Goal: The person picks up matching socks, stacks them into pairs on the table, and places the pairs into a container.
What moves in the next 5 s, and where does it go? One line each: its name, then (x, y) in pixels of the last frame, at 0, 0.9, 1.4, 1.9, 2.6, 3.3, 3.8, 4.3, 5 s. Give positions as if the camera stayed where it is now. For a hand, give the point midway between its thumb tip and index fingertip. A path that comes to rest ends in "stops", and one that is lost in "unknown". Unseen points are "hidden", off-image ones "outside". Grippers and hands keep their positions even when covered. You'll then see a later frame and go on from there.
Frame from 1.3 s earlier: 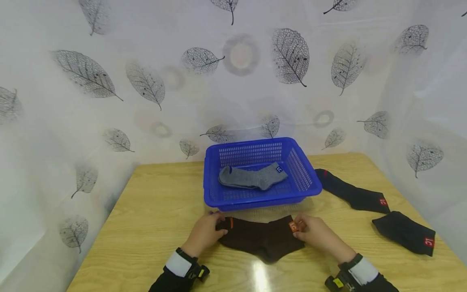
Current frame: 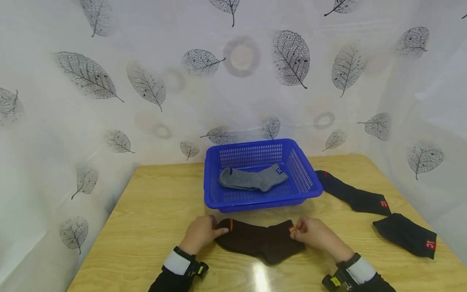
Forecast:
pair of brown socks with orange marks: (260, 240) (261, 234) (260, 180) (256, 144) (256, 166) (259, 173) (259, 176) stops
left hand: (222, 230) (218, 228) (209, 174) (214, 142) (224, 158) (227, 164) (226, 169) (227, 169) (233, 161)
right hand: (295, 235) (300, 226) (301, 171) (287, 134) (282, 159) (283, 164) (283, 168) (285, 170) (284, 165)

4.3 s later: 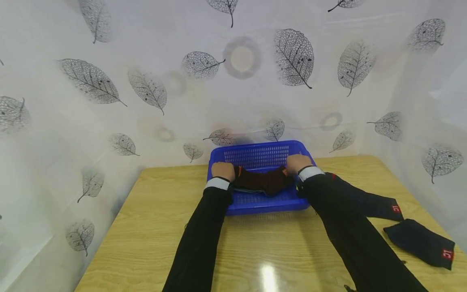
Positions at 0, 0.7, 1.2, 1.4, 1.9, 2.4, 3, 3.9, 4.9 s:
navy sock with red logo: (369, 203) (369, 203) (369, 203) (369, 203) (350, 200) (353, 217) (294, 248) (276, 244) (276, 234)
left hand: (231, 172) (236, 163) (265, 169) (289, 187) (288, 217) (281, 227) (300, 229) (279, 234) (254, 239)
right hand: (290, 173) (288, 168) (322, 161) (352, 185) (357, 203) (354, 208) (303, 232) (287, 227) (310, 212)

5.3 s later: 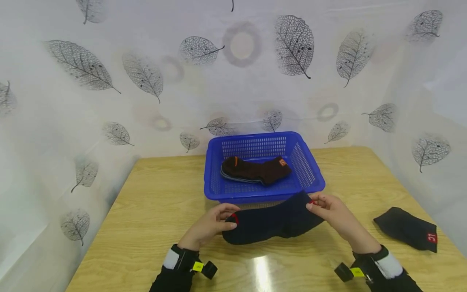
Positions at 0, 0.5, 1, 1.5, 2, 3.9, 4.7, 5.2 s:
navy sock with red logo: (274, 221) (268, 235) (266, 237) (273, 252) stops
navy sock with red logo: (406, 228) (406, 228) (406, 228) (406, 228) (406, 228) hidden (279, 230) (265, 226)
left hand: (239, 220) (235, 225) (237, 220) (265, 241) (253, 243) (250, 238) (280, 219) unknown
right hand: (306, 205) (296, 221) (293, 219) (270, 241) (282, 244) unknown

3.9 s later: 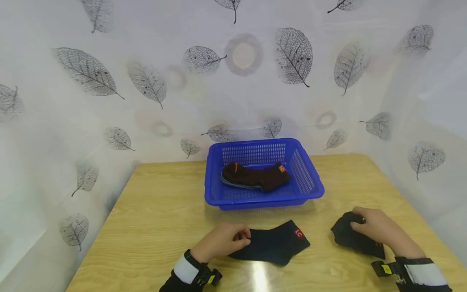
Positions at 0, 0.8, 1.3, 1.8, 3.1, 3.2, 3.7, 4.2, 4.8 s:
navy sock with red logo: hidden (278, 227) (265, 222) (266, 232) (268, 242) stops
left hand: (250, 242) (281, 224) unknown

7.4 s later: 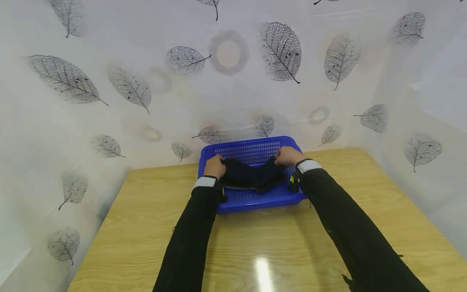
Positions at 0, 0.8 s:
left hand: (221, 162) (236, 162)
right hand: (278, 162) (269, 165)

